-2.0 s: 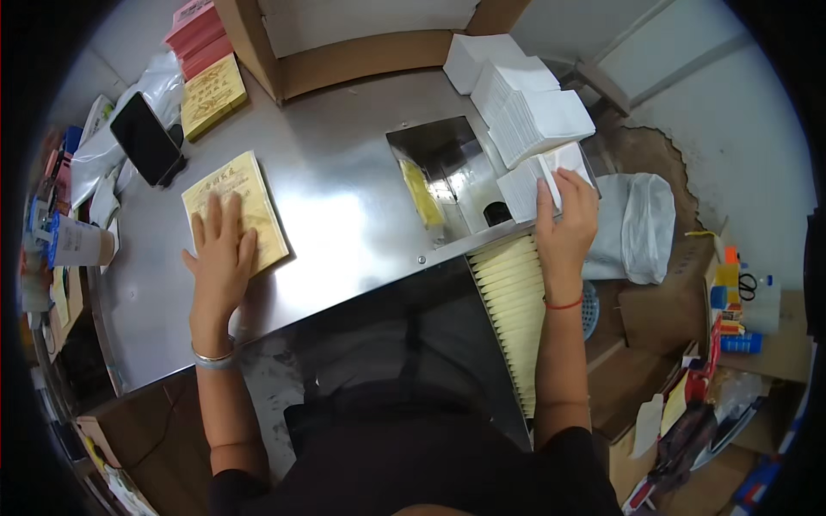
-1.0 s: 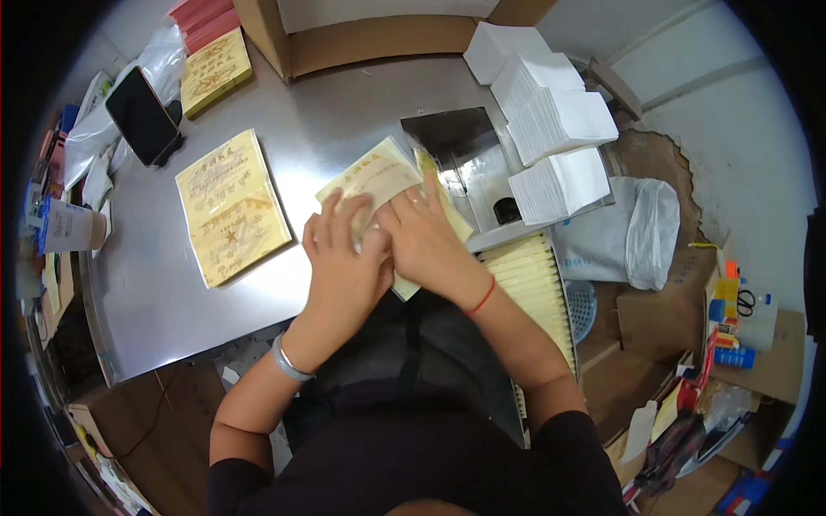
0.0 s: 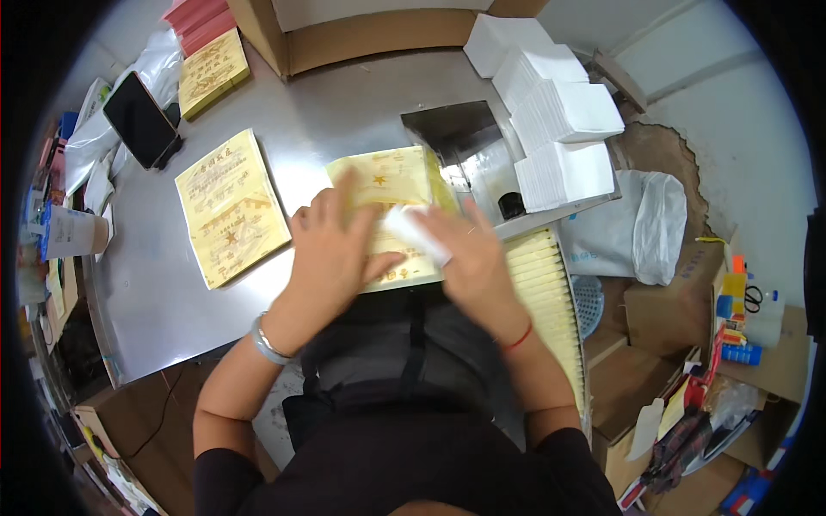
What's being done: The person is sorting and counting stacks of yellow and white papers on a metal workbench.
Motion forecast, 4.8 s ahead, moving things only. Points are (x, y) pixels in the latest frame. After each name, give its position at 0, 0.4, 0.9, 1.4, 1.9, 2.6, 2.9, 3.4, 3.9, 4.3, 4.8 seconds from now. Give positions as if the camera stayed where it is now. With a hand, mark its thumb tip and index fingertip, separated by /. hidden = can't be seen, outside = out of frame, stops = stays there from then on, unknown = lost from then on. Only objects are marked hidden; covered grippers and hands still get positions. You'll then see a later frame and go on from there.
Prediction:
yellow printed sleeve: (387, 219) (391, 217) (451, 175) (451, 175) hidden hidden hidden hidden hidden hidden hidden
yellow printed sleeve: (231, 208) (231, 208) (227, 205) (410, 215) (391, 213) (416, 213) (442, 166) (492, 179) hidden hidden hidden
yellow printed sleeve: hidden hidden hidden (232, 206) (232, 206) (232, 206) (232, 206) (238, 192) (407, 220) (406, 219) (419, 226)
folded white tissues: (416, 233) (409, 218) hidden hidden hidden hidden hidden hidden hidden hidden hidden
folded white tissues: hidden hidden hidden (573, 169) (387, 228) hidden hidden hidden hidden hidden hidden
folded white tissues: hidden hidden hidden hidden hidden hidden hidden (557, 173) (407, 257) (420, 212) hidden
folded white tissues: hidden hidden hidden hidden hidden hidden hidden hidden hidden (543, 175) (438, 225)
left hand: (382, 253)/(376, 210) (386, 260)/(394, 206) (288, 229)/(259, 179) (408, 247)/(395, 228) (391, 257)/(394, 231) (389, 252)/(401, 208) (429, 280)/(443, 243) (238, 212)/(223, 202) (382, 259)/(385, 219) (402, 256)/(409, 225) (403, 263)/(403, 216)
right hand: (440, 248)/(417, 216) (397, 236)/(392, 219) (555, 173)/(558, 164) (571, 183)/(573, 164) (423, 225)/(410, 205) (453, 244)/(438, 215) (447, 179)/(451, 177) (554, 182)/(558, 166) (416, 260)/(401, 231) (553, 187)/(554, 169) (467, 252)/(454, 226)

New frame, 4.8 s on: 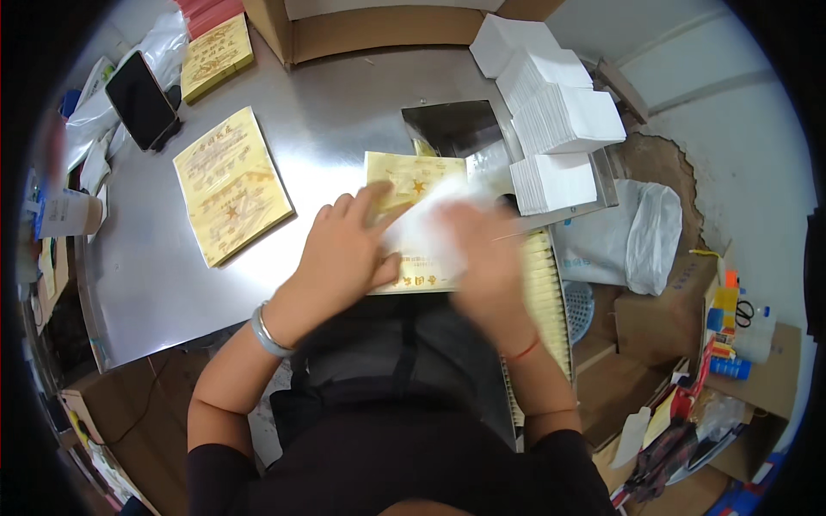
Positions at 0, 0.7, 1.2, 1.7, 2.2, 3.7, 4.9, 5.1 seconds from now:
yellow printed sleeve: (413, 222) (481, 180) hidden hidden hidden hidden hidden hidden
yellow printed sleeve: (232, 186) (238, 177) (410, 229) (408, 223) (412, 222) (492, 182) hidden hidden
yellow printed sleeve: hidden hidden (232, 188) (232, 188) (232, 188) (257, 166) (443, 213) (438, 213)
folded white tissues: hidden (539, 175) (564, 180) (411, 215) hidden hidden hidden hidden
left hand: (395, 259)/(396, 211) (256, 217)/(237, 173) (403, 247)/(401, 224) (393, 259)/(402, 237) (408, 250)/(395, 216) (284, 201)/(264, 188) (456, 233)/(448, 195) (448, 242)/(432, 197)
right hand: (461, 250)/(448, 223) (536, 184)/(545, 170) (553, 201)/(562, 169) (482, 208)/(478, 187) (534, 190)/(539, 173) (554, 190)/(555, 176) (555, 196)/(560, 185) (564, 199)/(569, 184)

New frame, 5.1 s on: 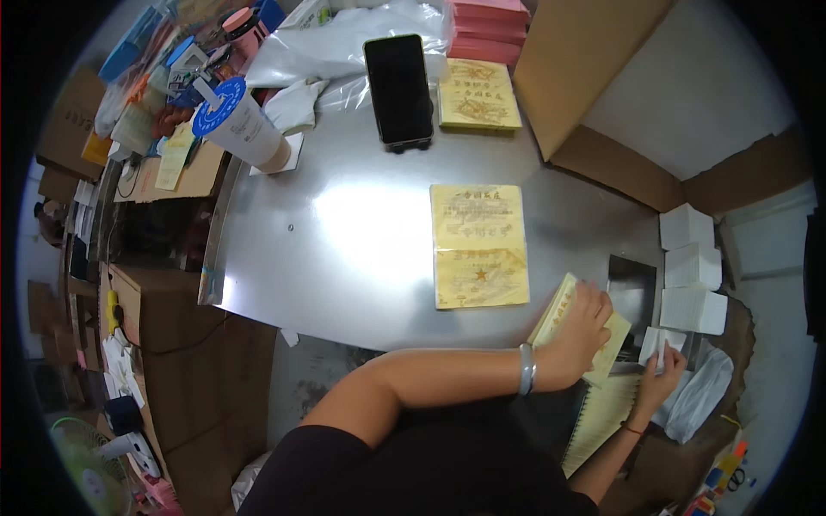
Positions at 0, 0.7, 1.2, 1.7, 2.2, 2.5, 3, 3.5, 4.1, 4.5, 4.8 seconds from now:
yellow printed sleeve: (581, 329) (603, 317) (618, 311) hidden hidden hidden hidden hidden hidden hidden hidden
yellow printed sleeve: (480, 246) (480, 246) (480, 246) (480, 246) (480, 246) (480, 246) (480, 246) (485, 237) (572, 327) stops
folded white tissues: (659, 352) (588, 338) hidden hidden hidden hidden hidden hidden hidden hidden hidden
folded white tissues: hidden hidden hidden hidden hidden hidden hidden (654, 343) (558, 363) (580, 324) hidden
left hand: (585, 357)/(589, 321) (572, 382)/(603, 367) (496, 287)/(500, 236) outside outside outside outside (477, 258)/(470, 218) (536, 342)/(559, 319) (547, 358)/(569, 341) (568, 345)/(576, 312)
right hand: (660, 352)/(667, 342) (596, 341)/(595, 328) (644, 341)/(659, 333) outside outside outside (646, 455)/(650, 436) (657, 345)/(663, 338) (576, 368)/(580, 349) (646, 347)/(651, 335) (650, 348)/(659, 333)

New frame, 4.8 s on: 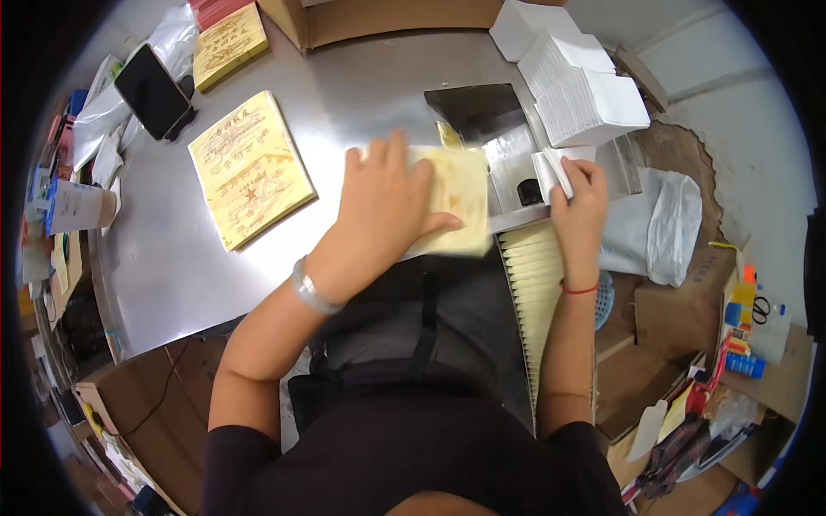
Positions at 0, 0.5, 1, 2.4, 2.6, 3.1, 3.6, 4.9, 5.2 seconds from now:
yellow printed sleeve: (423, 201) (449, 137) (490, 156) hidden hidden hidden hidden hidden hidden
yellow printed sleeve: (252, 169) (252, 169) (254, 165) (418, 189) (424, 188) (439, 191) (453, 146) hidden hidden
yellow printed sleeve: hidden hidden hidden (252, 173) (252, 173) (252, 173) (252, 173) (425, 194) (439, 194)
folded white tissues: hidden (572, 176) (568, 170) (431, 177) (424, 179) hidden hidden hidden hidden
left hand: (438, 220)/(421, 177) (458, 239)/(494, 189) (303, 211)/(281, 157) (397, 228)/(395, 197) (408, 225)/(419, 192) (434, 230)/(422, 185) (469, 262)/(496, 218) (422, 237)/(433, 206) (437, 222)/(435, 179)
right hand: (567, 183)/(567, 159) (445, 170)/(453, 163) (558, 178)/(566, 168) (430, 197)/(418, 172) (534, 148)/(532, 124) (610, 124)/(609, 103) (452, 173)/(454, 170) (465, 192)/(455, 177) (582, 145)/(583, 129)

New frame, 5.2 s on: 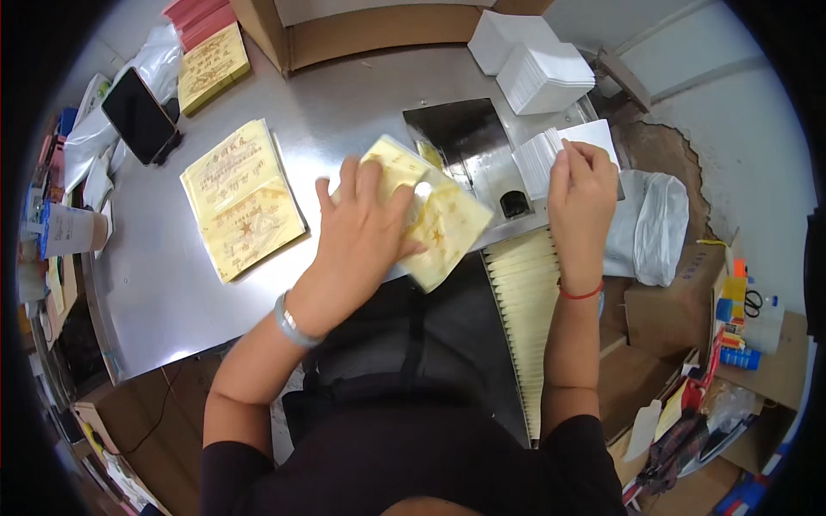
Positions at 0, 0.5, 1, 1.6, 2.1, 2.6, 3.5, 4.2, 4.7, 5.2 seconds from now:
yellow printed sleeve: (419, 213) (424, 211) (487, 181) hidden hidden hidden hidden hidden hidden hidden
yellow printed sleeve: (243, 200) (243, 200) (237, 198) (418, 209) (425, 188) (423, 205) hidden hidden hidden hidden
yellow printed sleeve: hidden hidden hidden (380, 167) (380, 167) (380, 167) (417, 180) (436, 176) (428, 184) (420, 167)
folded white tissues: (558, 147) (428, 228) hidden hidden hidden hidden hidden hidden hidden hidden
folded white tissues: hidden hidden (553, 152) (434, 232) hidden hidden hidden hidden hidden hidden
left hand: (419, 241)/(414, 199) (398, 243)/(422, 191) (238, 227)/(220, 209) (411, 254)/(391, 206) (447, 206)/(427, 165) (433, 213)/(417, 197) (425, 252)/(409, 206) (426, 232)/(417, 202) (411, 241)/(398, 211) (399, 224)/(377, 189)
right hand: (561, 157)/(562, 140) (429, 236)/(417, 213) (558, 159)/(562, 144) (435, 240)/(417, 218) (569, 152)/(580, 146) (578, 147)/(588, 129) (563, 158)/(568, 147) (563, 168)/(573, 154) (536, 189)/(532, 157) (402, 199)/(392, 168)

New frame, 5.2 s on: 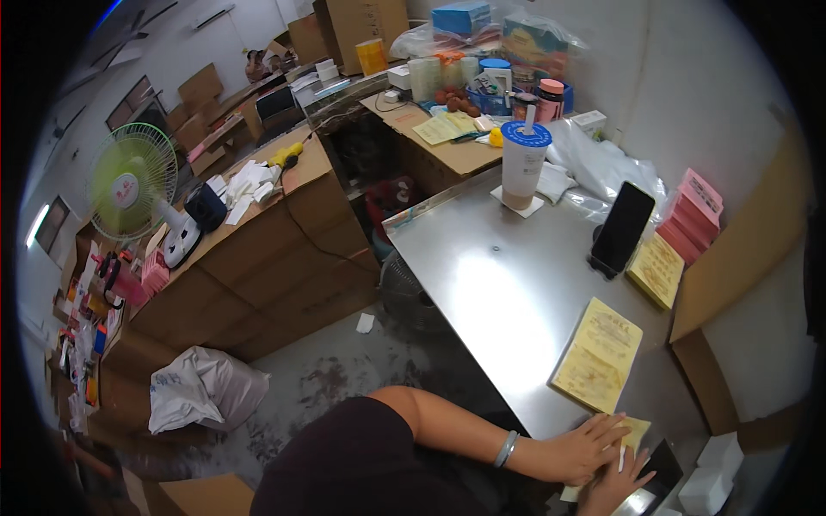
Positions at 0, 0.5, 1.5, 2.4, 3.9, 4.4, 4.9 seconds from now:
yellow printed sleeve: (610, 454) (602, 475) hidden hidden hidden hidden hidden
yellow printed sleeve: (598, 356) (598, 356) (615, 477) (637, 469) hidden hidden hidden
yellow printed sleeve: hidden hidden (595, 356) (595, 356) (595, 467) (590, 474) (596, 470)
folded white tissues: hidden hidden hidden hidden hidden (582, 490) (617, 471)
left hand: (590, 471)/(612, 448) (571, 486)/(598, 468) (583, 497)/(599, 473) (591, 490)/(605, 473) (576, 473)/(600, 454) (569, 473)/(597, 463) (582, 485)/(612, 463)
right hand: (602, 463)/(620, 446) outside/(617, 501) outside (643, 488)/(652, 483) outside (580, 497)/(590, 484) outside

